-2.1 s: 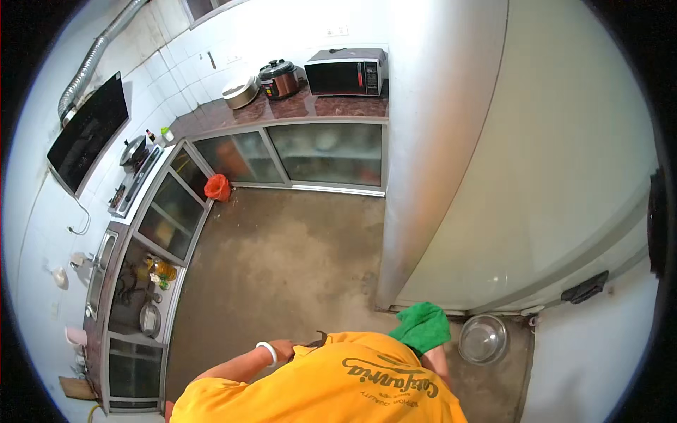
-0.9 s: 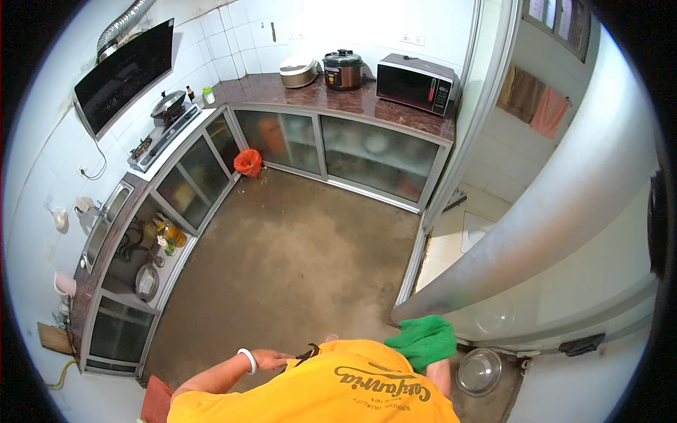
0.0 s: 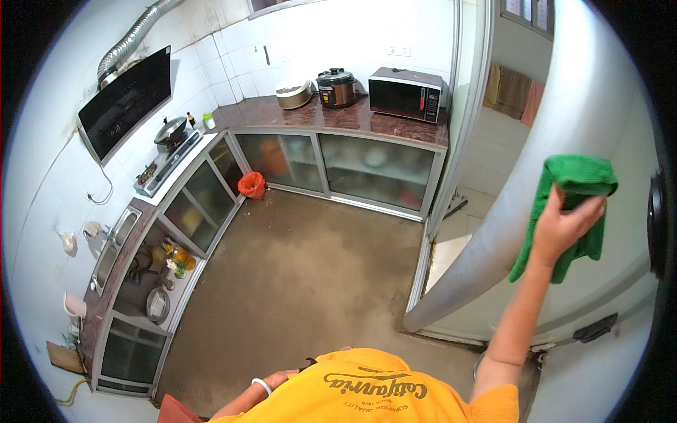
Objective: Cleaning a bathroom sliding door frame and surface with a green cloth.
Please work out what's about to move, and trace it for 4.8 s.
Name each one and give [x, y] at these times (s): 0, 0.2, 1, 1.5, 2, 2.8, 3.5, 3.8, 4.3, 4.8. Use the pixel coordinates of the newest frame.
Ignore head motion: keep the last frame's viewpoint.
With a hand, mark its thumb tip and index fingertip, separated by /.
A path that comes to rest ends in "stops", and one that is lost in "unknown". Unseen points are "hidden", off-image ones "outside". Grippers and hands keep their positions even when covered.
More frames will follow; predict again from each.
green cleaning cloth: [571, 201] [548, 232] [468, 291] [547, 223] [478, 284] [427, 329] [403, 301] [426, 254] [548, 152] [495, 152]
left hand: [299, 370]/[304, 375] [297, 371]/[300, 373] [308, 367]/[310, 369] [309, 344]/[312, 338] [312, 338]/[314, 333] [385, 315]/[387, 310] [409, 284]/[418, 291] [427, 238]/[444, 241] [550, 167]/[539, 122] [503, 148]/[509, 137]
right hand: [565, 182]/[594, 181] [534, 213]/[563, 214] [482, 281]/[494, 272] [585, 182]/[594, 171] [488, 280]/[502, 271] [443, 318]/[445, 316] [400, 300]/[404, 285] [443, 325]/[443, 318] [452, 370]/[450, 368] [445, 361]/[443, 361]

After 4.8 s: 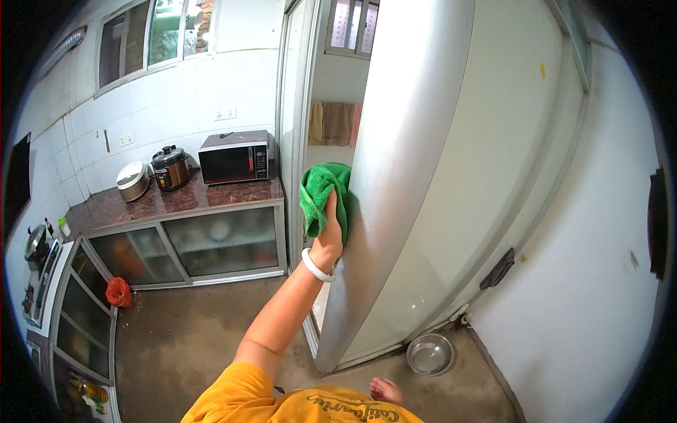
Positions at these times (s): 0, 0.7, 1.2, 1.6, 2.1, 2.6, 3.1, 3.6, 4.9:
green cleaning cloth: [323, 196] [365, 166] [371, 74] [370, 83] [359, 83] [379, 91] [368, 132] [362, 194] [352, 280]
left hand: [329, 189]/[333, 177] [378, 167]/[365, 147] [359, 57]/[371, 54] [372, 68]/[362, 62] [352, 71]/[357, 67] [370, 76]/[365, 65] [385, 136]/[370, 113] [377, 208]/[362, 181] [382, 294]/[363, 265]
right hand: [377, 378]/[375, 379] [374, 377]/[370, 379] [371, 378]/[369, 378] [369, 382]/[371, 378] [366, 373]/[362, 376] [367, 373]/[362, 374] [367, 373]/[363, 376] [371, 367]/[368, 368] [384, 222]/[382, 192]

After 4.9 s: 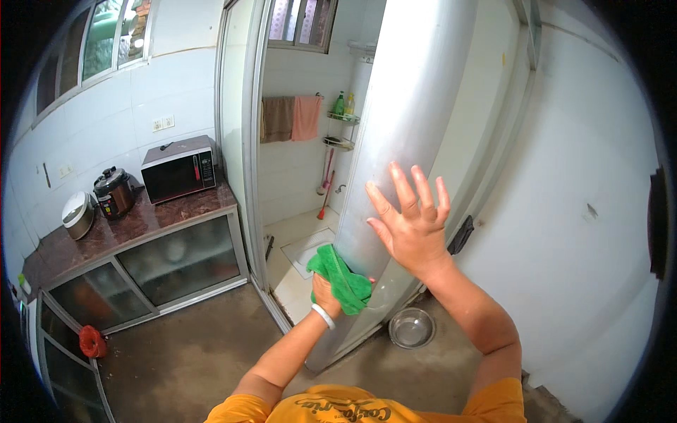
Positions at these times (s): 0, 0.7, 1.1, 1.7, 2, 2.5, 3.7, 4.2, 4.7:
green cleaning cloth: [341, 277] [340, 277] [339, 278] [337, 277] [338, 278] [336, 278] [328, 268] [356, 132] [400, 21]
left hand: [374, 284]/[348, 260] [374, 283]/[345, 258] [372, 284]/[342, 256] [371, 283]/[340, 255] [370, 283]/[341, 257] [370, 283]/[340, 259] [358, 275]/[332, 249] [393, 161]/[386, 122] [434, 74]/[434, 19]
right hand: [376, 216]/[375, 187] [371, 215]/[375, 188] [374, 213]/[377, 184] [372, 212]/[377, 186] [375, 208]/[378, 184] [378, 206]/[380, 183] [376, 194]/[383, 165] [382, 200]/[408, 176] [362, 202]/[397, 174]

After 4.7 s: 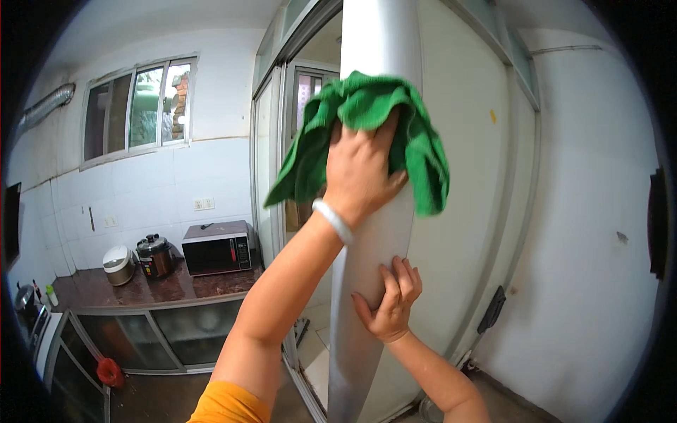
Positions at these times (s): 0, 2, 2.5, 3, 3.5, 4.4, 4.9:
green cleaning cloth: [362, 122] hidden [297, 391] [241, 390] [219, 378] [244, 328] [254, 294]
right hand: [357, 294]/[384, 267] [359, 294]/[381, 269] [318, 370]/[319, 358] [268, 380]/[276, 377] [278, 309]/[293, 309] [279, 298]/[296, 286] [280, 302]/[294, 298]

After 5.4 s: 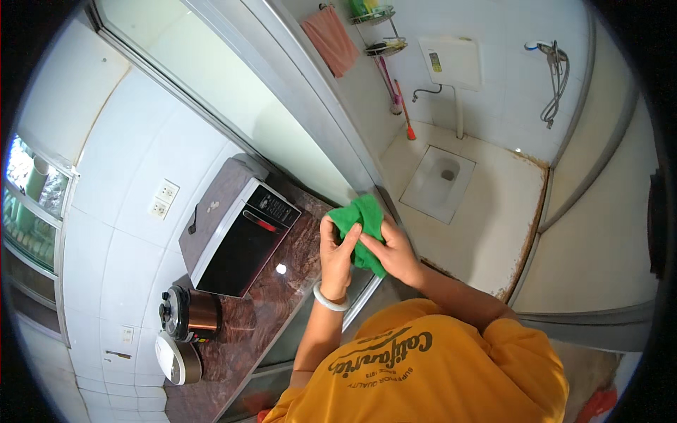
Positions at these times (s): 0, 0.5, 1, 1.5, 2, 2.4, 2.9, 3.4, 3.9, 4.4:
green cleaning cloth: [362, 227] [369, 220] [335, 191] [347, 202] [345, 204] [345, 205] [364, 224] [370, 229] [368, 225] [363, 217]
left hand: [354, 229]/[347, 210] [312, 220]/[315, 222] [321, 185]/[315, 165] [352, 192]/[352, 170] [350, 196]/[347, 173] [354, 197]/[350, 175] [367, 228]/[370, 206] [371, 233]/[375, 212] [375, 230]/[373, 209] [376, 223]/[369, 201]
right hand: [363, 237]/[363, 217] [410, 202]/[404, 203] [391, 215]/[393, 216] [384, 242]/[387, 242] [388, 245]/[399, 250] [386, 253]/[395, 257] [388, 261]/[399, 264] stops

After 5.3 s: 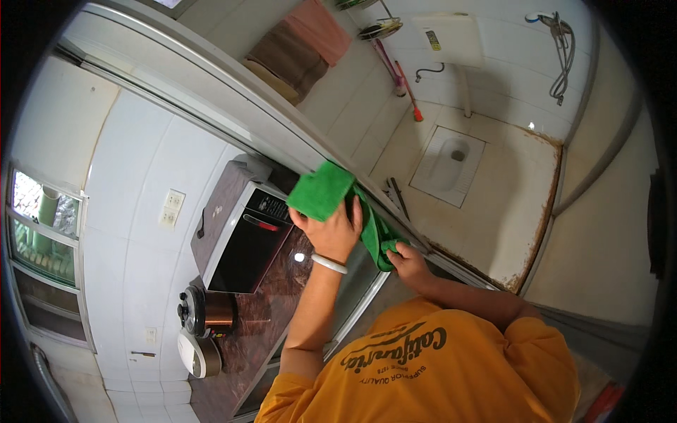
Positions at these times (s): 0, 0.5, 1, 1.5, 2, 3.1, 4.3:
green cleaning cloth: [341, 203] [350, 211] [345, 209] [360, 220] [306, 174] [247, 132] [226, 125]
left hand: [360, 203]/[344, 184] [365, 210]/[352, 194] [362, 208]/[348, 192] [372, 224]/[362, 207] [311, 155]/[284, 140] [237, 102]/[211, 78] [190, 77]/[167, 54]
right hand: [385, 254]/[394, 258] [389, 252]/[396, 258] [387, 251]/[395, 255] [386, 252]/[393, 259] [382, 253]/[378, 256] [338, 250]/[326, 252] [310, 237]/[304, 249]

